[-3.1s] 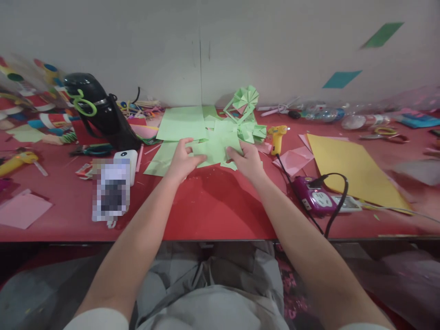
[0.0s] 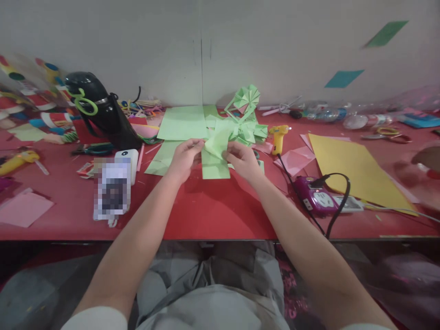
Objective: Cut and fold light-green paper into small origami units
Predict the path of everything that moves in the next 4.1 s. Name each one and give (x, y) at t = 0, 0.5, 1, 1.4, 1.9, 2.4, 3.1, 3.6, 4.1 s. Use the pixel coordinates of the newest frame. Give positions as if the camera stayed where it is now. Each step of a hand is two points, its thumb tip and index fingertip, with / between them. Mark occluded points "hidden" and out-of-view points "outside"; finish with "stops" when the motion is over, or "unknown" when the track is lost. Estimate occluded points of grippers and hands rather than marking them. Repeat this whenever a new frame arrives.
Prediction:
left hand: (205, 141)/(205, 144) (210, 158)/(212, 148) (217, 162)/(216, 162) (209, 156)/(211, 159) (212, 156)/(210, 157) (215, 159)/(214, 160) (212, 152)/(213, 156) (214, 150)/(212, 155) (208, 147)/(205, 154)
right hand: (222, 154)/(221, 151) (218, 161)/(213, 149) (221, 157)/(220, 148) (220, 154)/(229, 135) (218, 155)/(217, 155) (220, 158)/(215, 158) (219, 156)/(211, 155) (217, 158)/(210, 158) (223, 144)/(225, 141)

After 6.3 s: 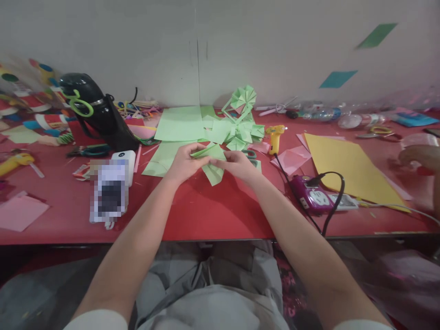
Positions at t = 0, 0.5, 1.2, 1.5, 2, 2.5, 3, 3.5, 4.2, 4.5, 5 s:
left hand: (212, 158)/(209, 154) (211, 158)/(208, 156) (205, 150)/(202, 149) (206, 149)/(201, 149) (212, 155)/(206, 150) (203, 145)/(204, 149) (212, 158)/(210, 149) (208, 150)/(207, 151) (217, 161)/(213, 153) (218, 161)/(216, 153) (215, 158)/(217, 152)

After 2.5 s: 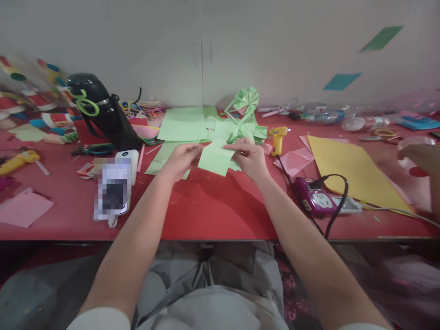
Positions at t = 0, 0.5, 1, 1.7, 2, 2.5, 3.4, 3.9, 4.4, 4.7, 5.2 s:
creased light-green origami paper: (217, 154) (215, 154) (210, 161) (215, 165) (219, 164) (217, 164) (213, 167) stops
left hand: (206, 145)/(207, 149) (215, 159)/(212, 149) (211, 151)/(209, 151) (219, 161)/(216, 154) (220, 162)/(219, 153) (218, 159)/(220, 153) (212, 156)/(214, 153) (214, 158)/(215, 154) stops
right hand: (229, 153)/(222, 148) (224, 147)/(221, 141) (223, 156)/(214, 150) (215, 154)/(218, 157) (220, 152)/(221, 157) (221, 152)/(222, 156) (217, 160)/(214, 161) (217, 161)/(216, 163) stops

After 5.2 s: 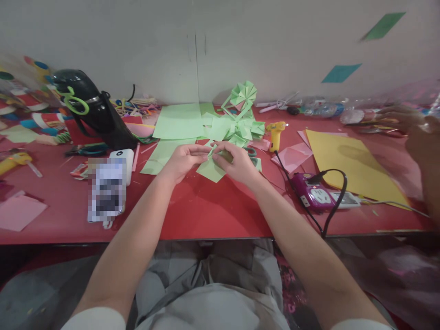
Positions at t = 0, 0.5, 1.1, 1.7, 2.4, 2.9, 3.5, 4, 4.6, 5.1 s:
left hand: (211, 158)/(211, 150) (214, 158)/(212, 151) (209, 155)/(207, 149) (207, 158)/(205, 152) (208, 150)/(205, 144) (209, 155)/(208, 150) (209, 153)/(209, 149) (209, 152)/(206, 148) (204, 142)/(205, 145) (211, 152)/(208, 145)
right hand: (214, 155)/(214, 157) (214, 155)/(214, 156) (218, 146)/(217, 152) (217, 146)/(217, 153) (219, 145)/(219, 155) (217, 151)/(216, 153) (218, 151)/(216, 158) (217, 152)/(210, 151) (217, 154)/(212, 154) (213, 151)/(216, 156)

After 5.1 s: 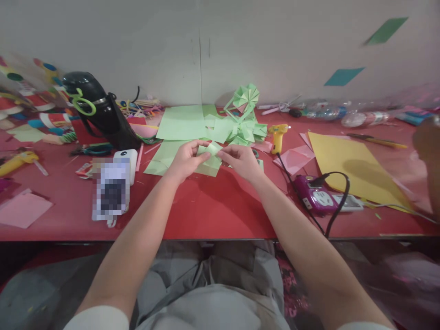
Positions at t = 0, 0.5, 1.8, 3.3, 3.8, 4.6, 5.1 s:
right hand: (216, 152)/(219, 157) (218, 151)/(222, 157) (216, 153)/(224, 158) (219, 148)/(224, 158) (218, 152)/(229, 163) (216, 152)/(223, 161) (220, 150)/(226, 160)

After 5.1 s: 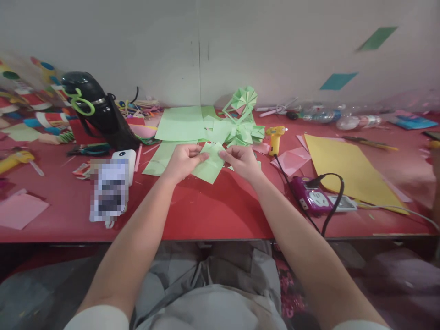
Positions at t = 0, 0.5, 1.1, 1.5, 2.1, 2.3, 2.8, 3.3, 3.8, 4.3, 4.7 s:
creased light-green origami paper: (210, 162) (211, 163) (211, 164) (211, 167) (213, 165) (211, 165) (213, 163) (216, 162) (214, 153) stops
left hand: (212, 156)/(208, 156) (217, 156)/(213, 154) (216, 157)/(213, 156) (217, 160)/(213, 159) (220, 159)/(214, 162) (218, 157)/(211, 162) (215, 154)/(213, 158) (208, 150)/(216, 146) (208, 151)/(203, 154) (211, 158)/(206, 150) (209, 156)/(205, 154)
right hand: (218, 152)/(224, 161) (214, 156)/(225, 165) (217, 151)/(224, 162) (219, 149)/(224, 162) (214, 152)/(224, 163) (217, 150)/(233, 163) (218, 150)/(226, 163) (219, 151)/(222, 151) (229, 140)/(222, 142) (223, 149)/(224, 146) (223, 150)/(224, 152)

